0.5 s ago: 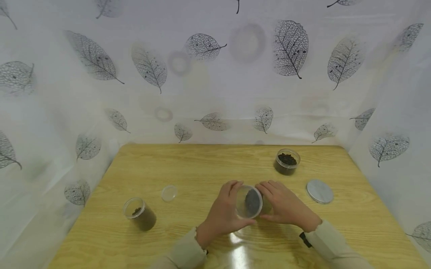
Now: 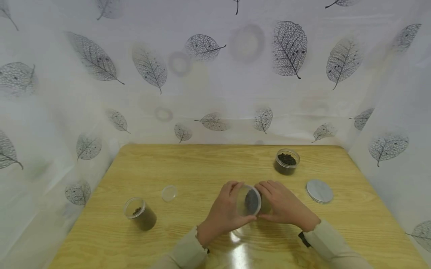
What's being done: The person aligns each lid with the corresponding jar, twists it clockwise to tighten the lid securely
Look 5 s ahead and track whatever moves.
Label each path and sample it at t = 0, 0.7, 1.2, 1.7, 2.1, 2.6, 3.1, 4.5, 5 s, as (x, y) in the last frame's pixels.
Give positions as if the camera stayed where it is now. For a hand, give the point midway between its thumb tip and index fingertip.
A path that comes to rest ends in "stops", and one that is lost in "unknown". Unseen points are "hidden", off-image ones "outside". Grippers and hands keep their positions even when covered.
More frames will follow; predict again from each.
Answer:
wide clear jar with dark contents: (252, 201) (251, 201) (252, 201) (252, 200) (252, 200) (254, 200) (256, 200) (241, 177) (232, 162)
large translucent lid: (246, 202) (245, 201) (246, 201) (246, 201) (248, 201) (250, 201) (254, 199) (242, 167) (232, 152)
left hand: (250, 201) (247, 202) (247, 202) (248, 203) (249, 203) (241, 200) (248, 203) (235, 175) (226, 159)
right hand: (257, 203) (257, 203) (257, 203) (256, 203) (258, 202) (260, 203) (262, 202) (247, 175) (238, 160)

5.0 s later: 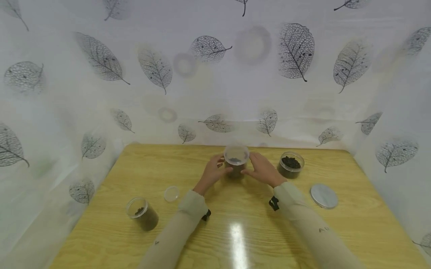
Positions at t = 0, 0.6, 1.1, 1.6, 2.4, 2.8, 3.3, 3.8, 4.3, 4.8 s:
left hand: (230, 161) (227, 155) (226, 155) (227, 155) (222, 159) (220, 169) (196, 182) (146, 190) (134, 196) (135, 201)
right hand: (242, 162) (239, 157) (238, 158) (238, 159) (246, 161) (245, 174) (223, 185) (190, 187) (174, 188) (166, 197)

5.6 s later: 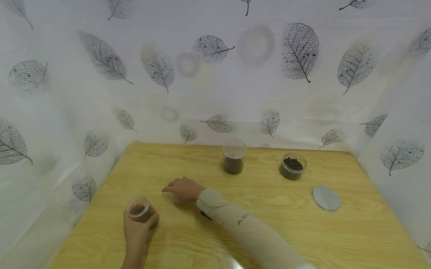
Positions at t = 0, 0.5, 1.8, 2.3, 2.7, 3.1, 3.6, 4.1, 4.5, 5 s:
slim clear jar with dark contents: (142, 211) (147, 209) (193, 195) (210, 196) (216, 199) (221, 200) (221, 200) (221, 201) stops
small translucent lid: (170, 196) (180, 193) (231, 190) (244, 192) (247, 192) (243, 193) (238, 193) (232, 198) (229, 199) (227, 201)
left hand: (146, 211) (153, 208) (194, 196) (211, 198) (217, 201) (220, 202) stops
right hand: (167, 197) (176, 194) (228, 190) (244, 191) (246, 192) (240, 193) (235, 194) (229, 198) (227, 199) (226, 202)

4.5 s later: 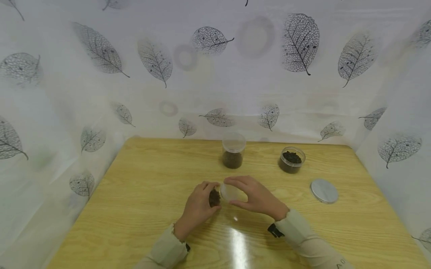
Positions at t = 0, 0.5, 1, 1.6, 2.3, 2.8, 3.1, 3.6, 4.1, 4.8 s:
right hand: (227, 194) (225, 196) (224, 197) (225, 197) (225, 197) (224, 200) (224, 201) (227, 198) (229, 200) (231, 202)

